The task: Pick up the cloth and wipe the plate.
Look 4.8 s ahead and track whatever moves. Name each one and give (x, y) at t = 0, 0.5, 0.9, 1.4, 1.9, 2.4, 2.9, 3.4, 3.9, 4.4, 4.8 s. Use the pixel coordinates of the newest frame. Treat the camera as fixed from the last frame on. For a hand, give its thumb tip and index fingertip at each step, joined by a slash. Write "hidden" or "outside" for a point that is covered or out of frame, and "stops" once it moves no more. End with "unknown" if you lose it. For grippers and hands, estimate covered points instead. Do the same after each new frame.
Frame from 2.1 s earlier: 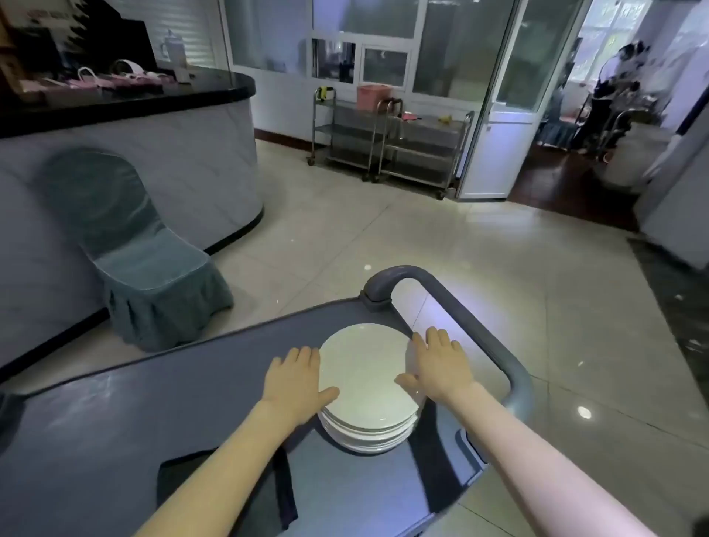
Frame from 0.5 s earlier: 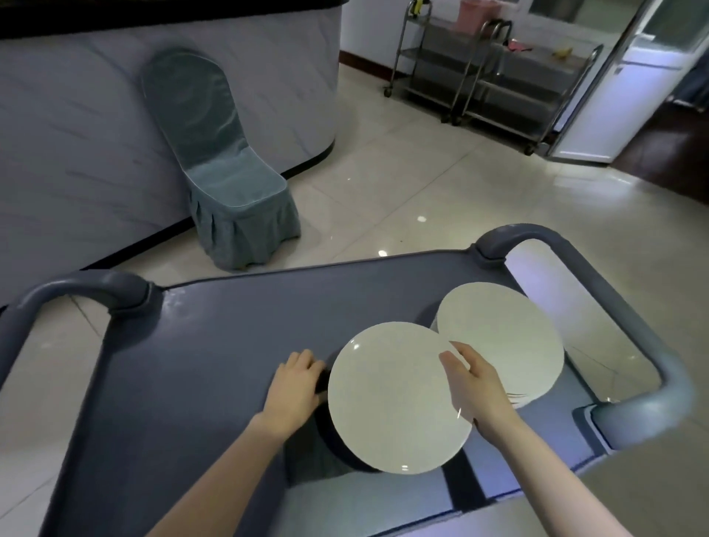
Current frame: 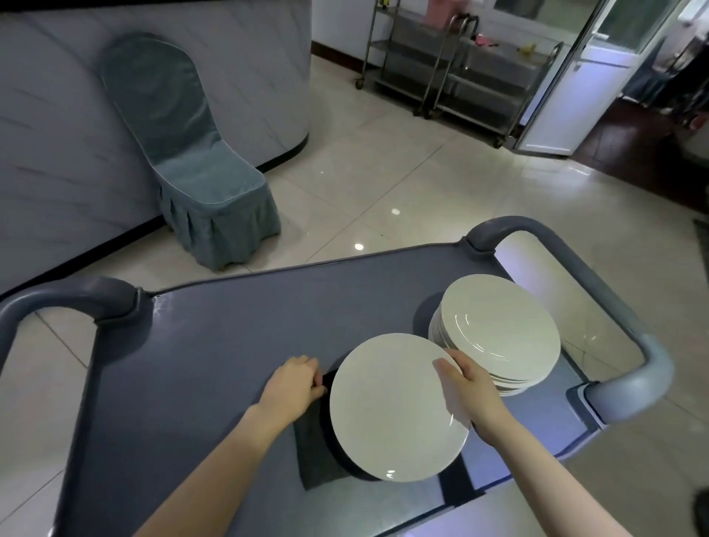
white round plate: (399, 406) (378, 407) (344, 400) (337, 385) (342, 341) (369, 345) (392, 326) (396, 316) (362, 340) (388, 325) (372, 341)
purple and gray cloth: (320, 443) (305, 443) (251, 413) (240, 404) (255, 387) (338, 380) (367, 392) (366, 395) (336, 372) (327, 389) (337, 393)
left hand: (323, 383)/(318, 381) (291, 396)/(287, 388) (232, 407)/(215, 405) (231, 331)/(242, 328) (335, 374)/(349, 355) (403, 344)/(398, 300) (434, 365)/(436, 320) (372, 328)/(352, 285) (412, 324)/(404, 282) (393, 378)/(385, 333) (371, 320)/(352, 276)
right hand: (439, 362)/(428, 357) (412, 360)/(403, 355) (378, 351)/(369, 347) (374, 342)/(364, 345) (389, 313)/(378, 320) (416, 303)/(402, 320) (437, 291)/(418, 311) (440, 276)/(442, 306) (416, 307)/(394, 319) (437, 285)/(424, 303) (426, 292)/(415, 327)

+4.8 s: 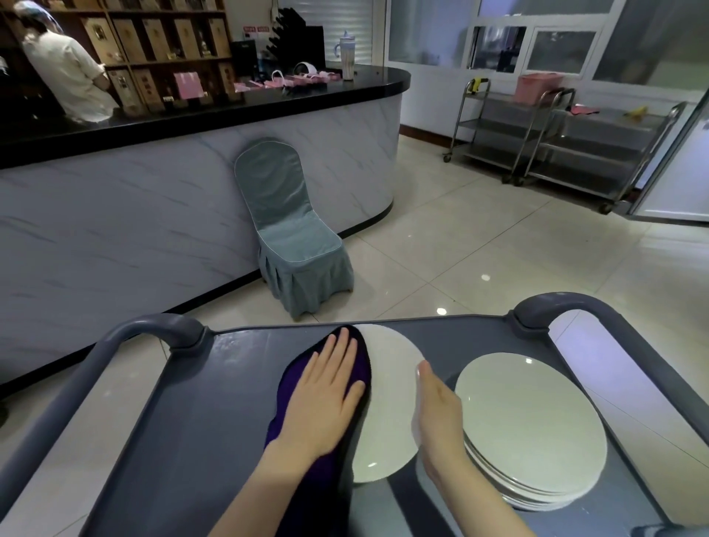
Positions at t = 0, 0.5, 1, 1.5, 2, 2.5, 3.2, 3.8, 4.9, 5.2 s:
white round plate: (357, 403) (354, 403) (384, 421) (385, 392) (384, 397) (382, 398) (386, 421) (383, 410) (381, 399) (385, 400)
purple and gray cloth: (312, 448) (318, 426) (323, 433) (310, 433) (313, 441) (314, 438) (316, 438) (316, 434) (303, 440) (309, 437)
left hand: (357, 381)/(351, 336) (397, 399)/(396, 348) (372, 361)/(364, 354) (332, 354)/(335, 361) (327, 360)/(332, 372) (323, 356)/(335, 360) (350, 361)/(349, 374) (341, 357)/(340, 370) (341, 346)/(330, 362) (330, 354)/(331, 369)
right hand: (420, 362)/(407, 397) (413, 372)/(391, 379) (387, 354)/(390, 381) (414, 334)/(426, 361) (418, 337)/(427, 365) (414, 332)/(428, 365) (377, 348)/(409, 369) (386, 340)/(416, 363) (384, 340)/(393, 355) (389, 335)/(419, 361)

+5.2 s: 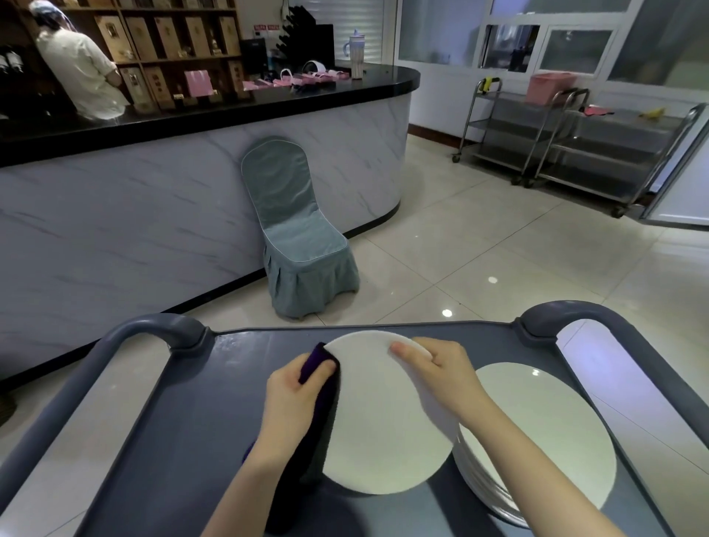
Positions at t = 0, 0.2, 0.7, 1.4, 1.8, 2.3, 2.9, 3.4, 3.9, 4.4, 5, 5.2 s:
white round plate: (383, 412) (371, 410) (367, 401) (360, 372) (382, 424) (369, 376) (355, 389) (353, 389) (379, 412) (348, 357) (346, 346) (364, 355)
purple and gray cloth: (305, 448) (297, 451) (303, 454) (332, 459) (297, 460) (320, 447) (315, 449) (308, 421) (311, 438) (309, 449) (327, 402) (302, 401)
left hand: (329, 362)/(329, 378) (320, 360)/(320, 377) (306, 372)/(315, 388) (304, 376)/(318, 385) (340, 366)/(332, 383) (280, 367)/(291, 374) (354, 367)/(358, 321) (385, 377)/(383, 327) (340, 351)/(338, 353) (289, 359)/(304, 369) (311, 320)/(333, 325) (349, 335)/(332, 292)
right hand: (390, 344)/(420, 372) (399, 348)/(398, 374) (400, 340)/(401, 367) (416, 347)/(396, 357) (366, 356)/(388, 372) (420, 346)/(404, 359) (405, 346)/(396, 376) (404, 351)/(388, 365) (389, 339)/(411, 370) (404, 362)/(422, 324) (359, 370)/(342, 377) (370, 338)/(371, 367)

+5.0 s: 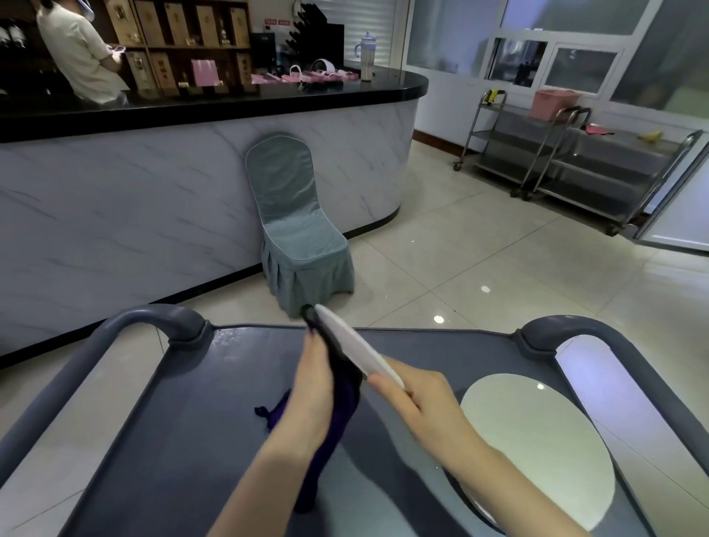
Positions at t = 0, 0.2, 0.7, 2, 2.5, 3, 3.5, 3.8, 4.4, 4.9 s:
white round plate: (360, 350) (377, 360) (385, 376) (402, 353) (383, 371) (379, 387) (394, 363) (372, 376) (402, 358) (402, 372)
purple and gray cloth: (333, 404) (313, 404) (331, 395) (322, 424) (337, 404) (360, 433) (370, 430) (345, 411) (382, 454) (371, 457)
left hand: (322, 321)/(342, 327) (363, 338)/(348, 294) (404, 375)/(409, 321) (381, 425)/(377, 358) (412, 378)/(421, 321) (395, 337)/(400, 297) (376, 422)/(368, 355) (421, 366)/(428, 316) (372, 387)/(362, 333) (373, 371)/(367, 319)
right hand: (372, 374)/(354, 380) (385, 343)/(382, 372) (420, 334)/(396, 354) (473, 327)/(437, 331) (438, 346)/(409, 337) (430, 357)/(404, 353) (467, 337)/(427, 340) (436, 345)/(411, 339) (471, 325)/(441, 335) (475, 341)/(438, 347)

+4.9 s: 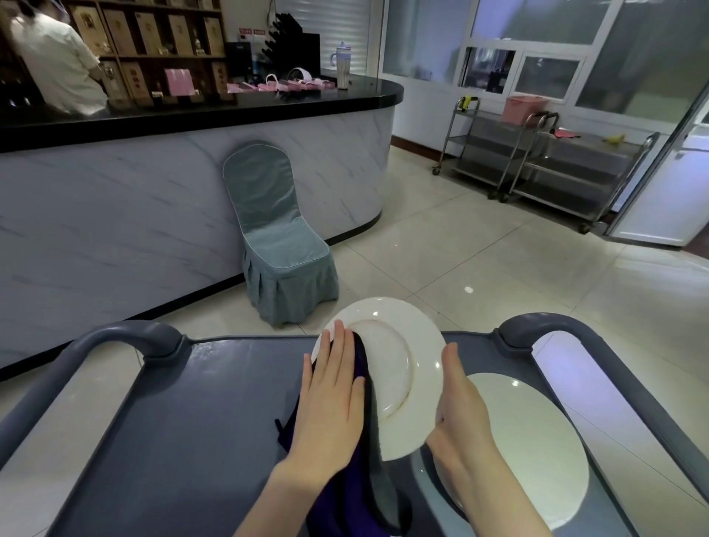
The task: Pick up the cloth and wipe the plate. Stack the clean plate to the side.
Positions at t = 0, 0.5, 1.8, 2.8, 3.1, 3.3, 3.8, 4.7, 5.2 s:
white round plate: (378, 378) (365, 396) (377, 409) (198, 445) (192, 454) (190, 460) stops
white round plate: (516, 448) (516, 448) (516, 448) (516, 448) (516, 448) (516, 448) (516, 448) (479, 441) (467, 434)
purple and gray cloth: (352, 465) (355, 462) (333, 468) stops
left hand: (350, 378)/(343, 327) (377, 369)/(376, 318) (316, 392)/(328, 395) (137, 460)/(137, 446) (126, 479)/(133, 459) (125, 483)/(134, 470) (180, 441)/(189, 427) (456, 441)/(451, 424) (431, 436)/(439, 411)
right hand: (448, 343)/(414, 351) (426, 358)/(396, 361) (381, 391)/(382, 417) (254, 445)/(247, 428) (250, 461)/(241, 445) (244, 458)/(238, 449) (262, 448)/(264, 425) (547, 472)/(571, 439) (532, 452)/(541, 422)

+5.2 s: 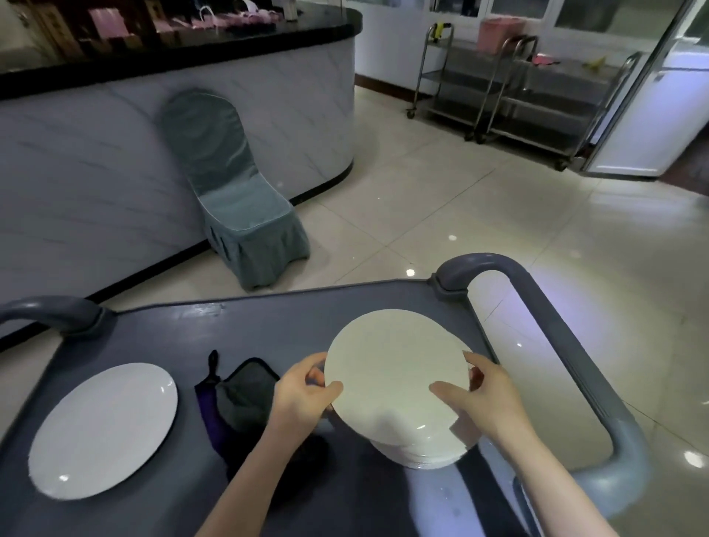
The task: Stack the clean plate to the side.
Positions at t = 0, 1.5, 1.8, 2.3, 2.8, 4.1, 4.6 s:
white round plate: (395, 378) (317, 395) (305, 371) (297, 364) (301, 349) (289, 350) (277, 369)
purple and gray cloth: (241, 415) (172, 410) (217, 375) (239, 369) (223, 385) (214, 375) (208, 372)
left hand: (335, 385)/(340, 360) (194, 353)/(183, 347) (249, 426)/(253, 414) (275, 410)/(284, 371) (241, 370)/(255, 322) (269, 372)/(278, 321) (277, 353)/(285, 324)
right hand: (432, 391)/(448, 361) (323, 354)/(316, 376) (318, 338)/(316, 363) (316, 329)/(308, 350) (326, 311)/(325, 343) (313, 311)/(302, 335) (305, 318)/(289, 349)

